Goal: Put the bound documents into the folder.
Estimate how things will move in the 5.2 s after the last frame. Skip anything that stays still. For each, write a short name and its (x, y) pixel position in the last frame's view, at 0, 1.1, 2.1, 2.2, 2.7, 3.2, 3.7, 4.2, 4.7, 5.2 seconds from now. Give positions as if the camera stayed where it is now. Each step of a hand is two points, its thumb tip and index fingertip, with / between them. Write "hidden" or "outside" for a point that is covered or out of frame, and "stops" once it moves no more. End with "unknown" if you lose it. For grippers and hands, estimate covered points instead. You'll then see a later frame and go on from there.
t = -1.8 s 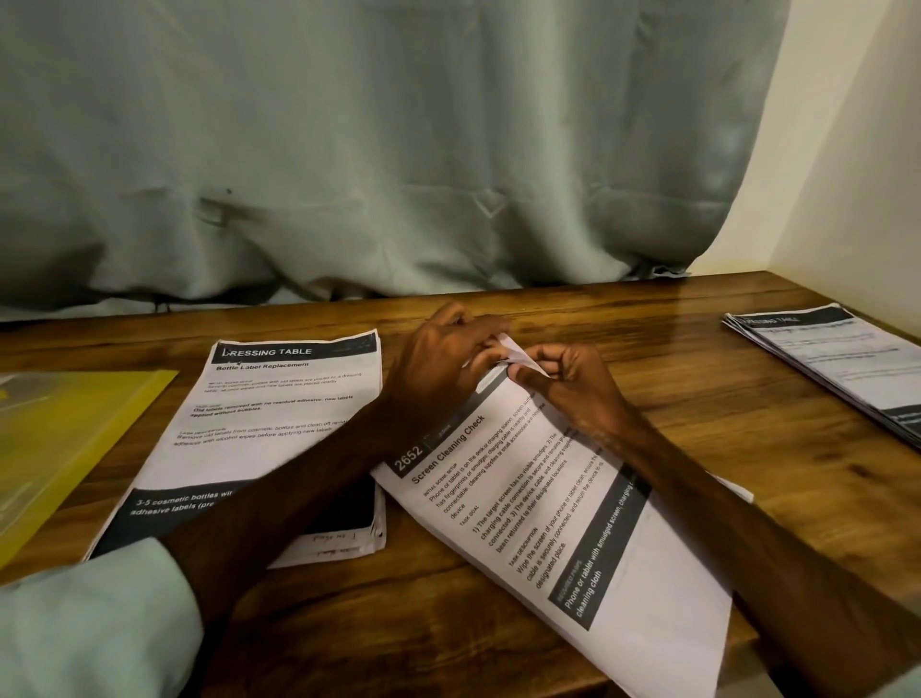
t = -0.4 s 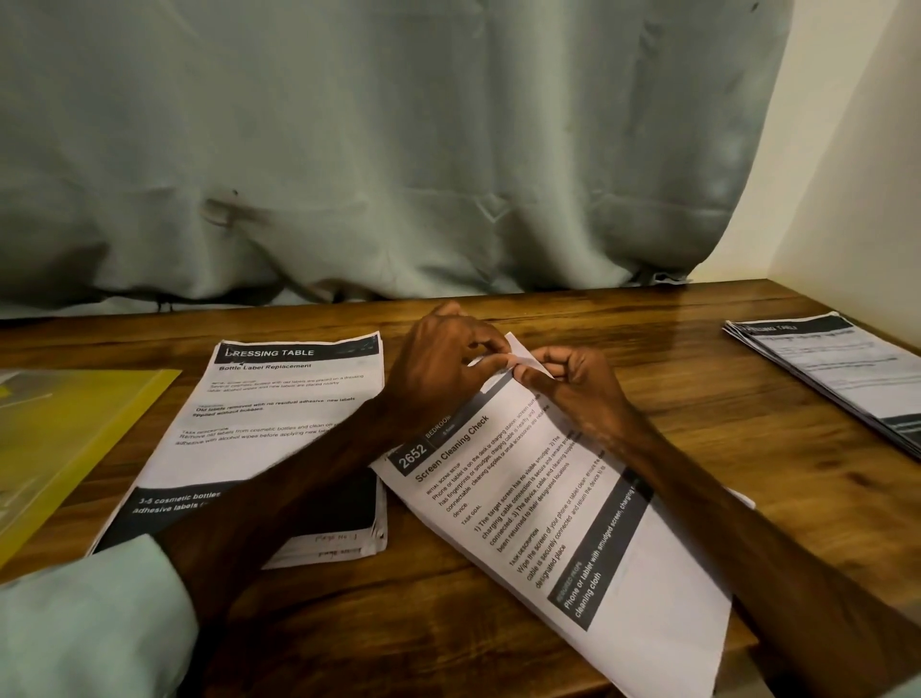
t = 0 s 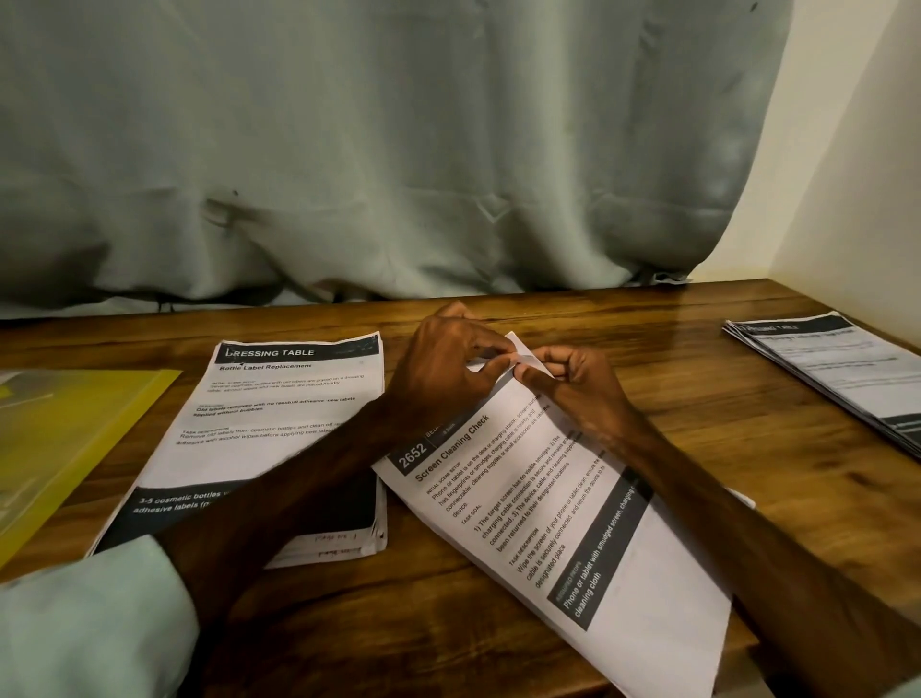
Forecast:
left hand: (513, 351)/(516, 345) (502, 350)/(502, 343) (510, 349)/(516, 337) (513, 350)/(517, 339) (518, 352)/(513, 345) (506, 354)/(497, 334) (508, 344)/(505, 341) (502, 352)/(502, 341) (503, 354)/(504, 351) (507, 363)/(511, 350)

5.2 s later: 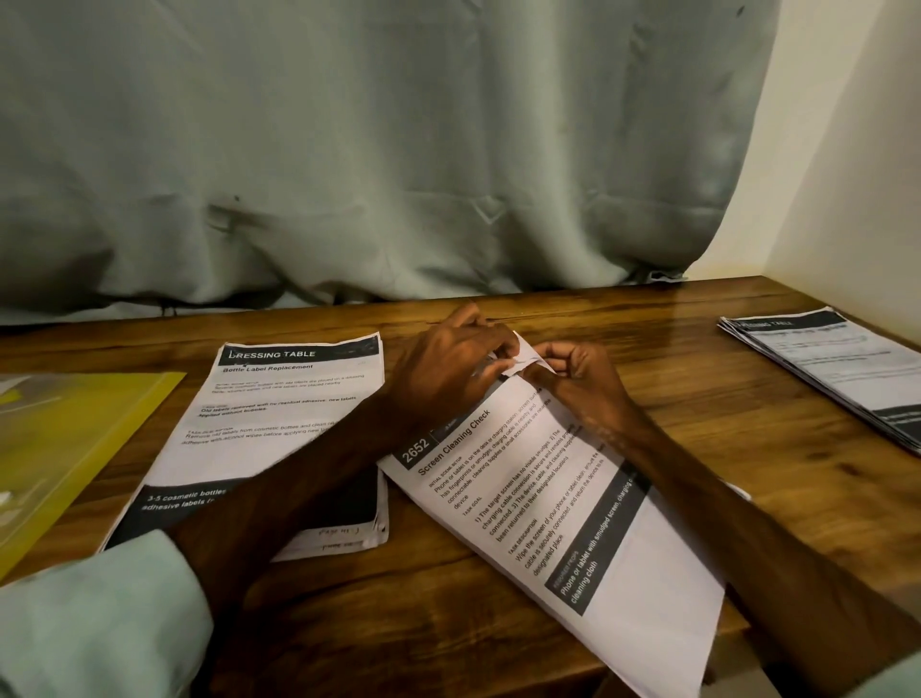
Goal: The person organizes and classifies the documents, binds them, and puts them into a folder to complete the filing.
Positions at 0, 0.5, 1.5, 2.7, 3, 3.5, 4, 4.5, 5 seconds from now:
left hand: (503, 360)/(507, 348) (509, 381)/(511, 366) (500, 348)/(496, 335) (505, 354)/(510, 339) (505, 362)/(512, 347) (501, 367)/(510, 351) (497, 352)/(502, 339) (494, 335)/(494, 321) (495, 349)/(491, 346)

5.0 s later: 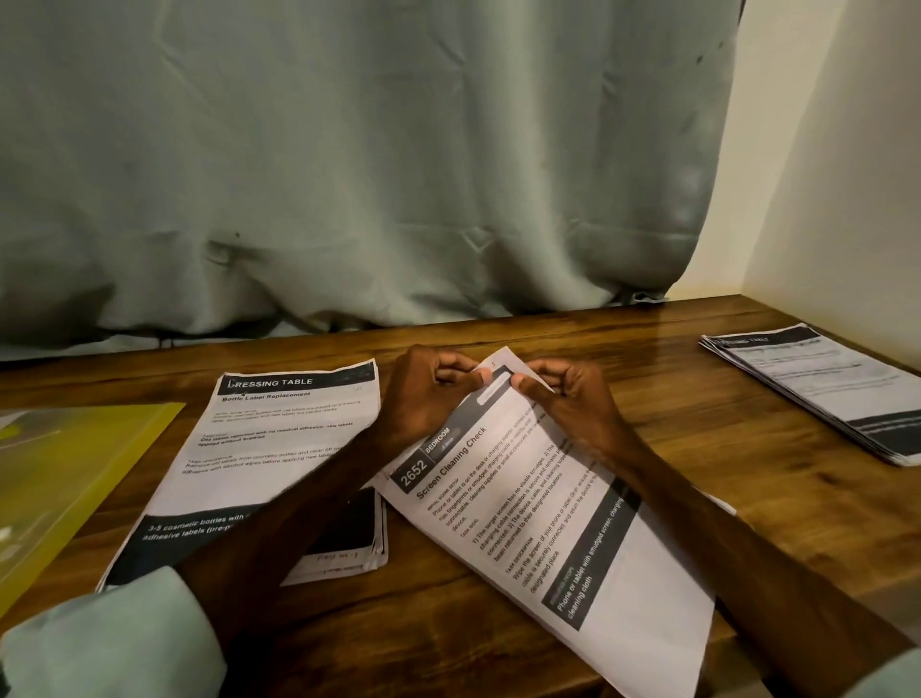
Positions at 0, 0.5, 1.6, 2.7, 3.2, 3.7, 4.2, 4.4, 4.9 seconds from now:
"Screen Cleaning Check" paper set: (554, 518) (555, 522) (558, 539) (558, 530) (558, 532) (557, 528) (564, 531) stops
small blue and metal stapler: hidden hidden (551, 387) (539, 371) (540, 376) (539, 381) (535, 387) (530, 383) (530, 378)
left hand: (487, 372)/(483, 369) (489, 386)/(486, 382) (482, 407)/(487, 409) (484, 399)/(487, 397) (486, 396)/(485, 397) (483, 397)/(480, 394) (490, 396)/(489, 393) stops
right hand: (520, 380)/(508, 375) (517, 382)/(507, 385) (541, 393)/(545, 399) (537, 384)/(523, 363) (538, 388)/(522, 363) (537, 396)/(522, 369) (529, 402)/(511, 371) (527, 397)/(507, 369) (526, 392)/(505, 365)

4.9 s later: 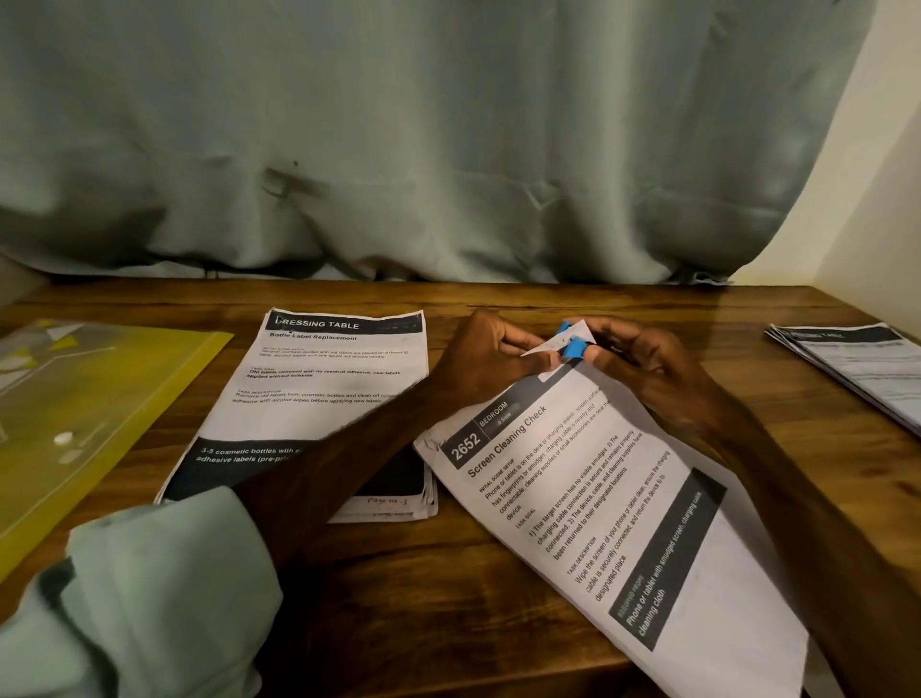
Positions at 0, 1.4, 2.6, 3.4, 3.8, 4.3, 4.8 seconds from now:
left hand: (553, 356)/(550, 352) (547, 361)/(546, 352) (550, 353)/(549, 348) (552, 356)/(550, 350) (553, 357)/(549, 351) (592, 364)/(574, 313) (575, 376)/(561, 333)
right hand: (590, 360)/(569, 329) (577, 354)/(576, 333) (573, 357)/(559, 331) stops

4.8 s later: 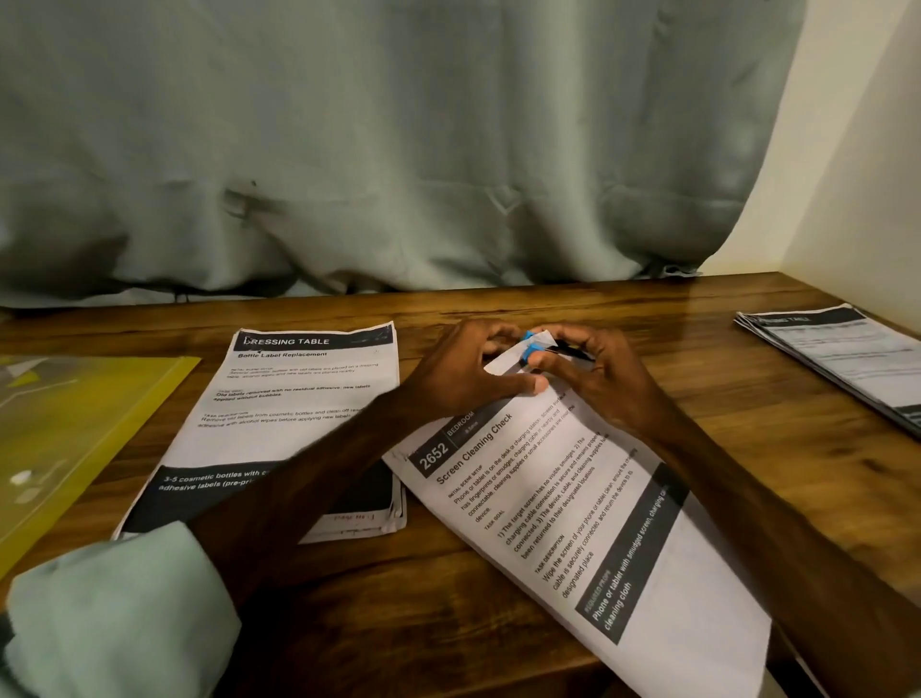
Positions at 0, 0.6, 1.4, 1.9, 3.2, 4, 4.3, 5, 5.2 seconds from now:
"Screen Cleaning Check" paper set: (581, 509) (579, 502) (583, 503) (585, 501) (537, 357) (304, 336) (273, 363) (303, 391) (295, 401)
small blue and metal stapler: (555, 348) (585, 338) (601, 338) (609, 341) (645, 328) (468, 380) (452, 384) hidden hidden
left hand: (542, 377)/(528, 335) (516, 365)/(508, 363) (522, 357)/(524, 351) (532, 353)/(528, 348) (451, 325)/(464, 319) (224, 325)/(237, 330) (185, 360)/(200, 371) (211, 368)/(232, 376) (194, 379)/(199, 384)
right hand: (535, 359)/(524, 339) (581, 312)/(559, 312) (552, 351)/(557, 341) (561, 346)/(557, 327) (601, 323)/(597, 320) (437, 381)/(445, 399) (431, 400)/(449, 375) (369, 370)/(370, 378) (369, 380)/(382, 384)

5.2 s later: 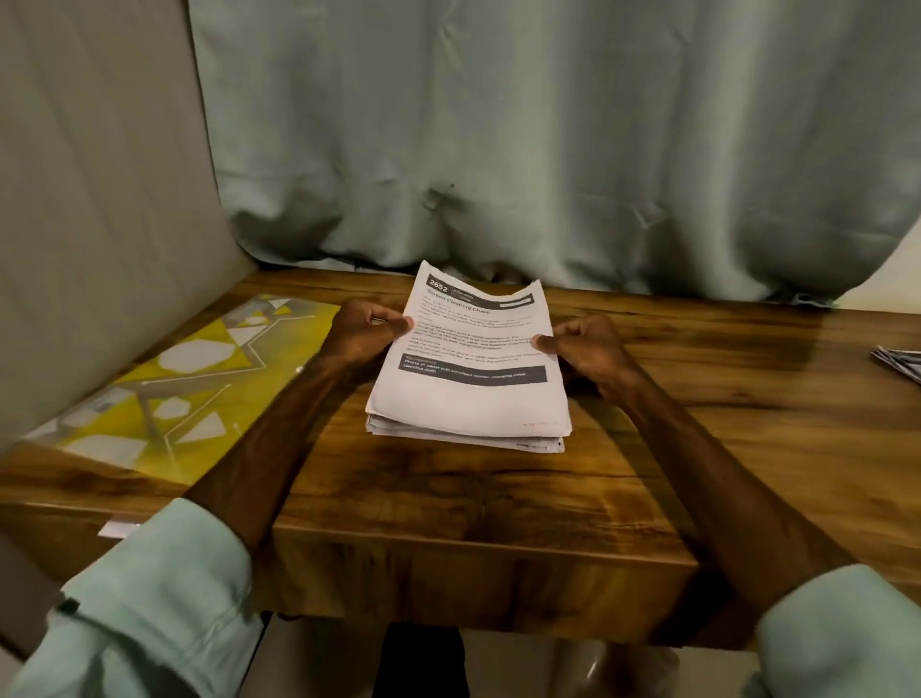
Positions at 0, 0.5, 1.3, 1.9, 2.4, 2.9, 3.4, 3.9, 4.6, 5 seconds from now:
"Screen Cleaning Check" paper set: (473, 353) (461, 367) stops
small blue and metal stapler: hidden hidden hidden (596, 374) (616, 380) stops
"Dressing Table" lotion-pouring paper set: (902, 363) (902, 363) (902, 363) (902, 363) (902, 363) (902, 363) outside outside outside outside
left hand: (412, 323)/(411, 328) (402, 339)/(389, 340) (411, 335)/(397, 339) (440, 326)/(438, 326) (583, 342)/(585, 345) (798, 411)/(798, 391) (835, 428)/(815, 416) (843, 351)/(808, 391) (713, 293)/(714, 283) (726, 234)/(736, 219)
right hand: (535, 344)/(541, 350) (547, 364)/(550, 364) (548, 366)/(550, 377) (600, 387)/(606, 388) (633, 368)/(638, 385) (891, 434)/outside outside (882, 391)/(914, 396) (832, 364)/(896, 349) (865, 310)/(870, 289)

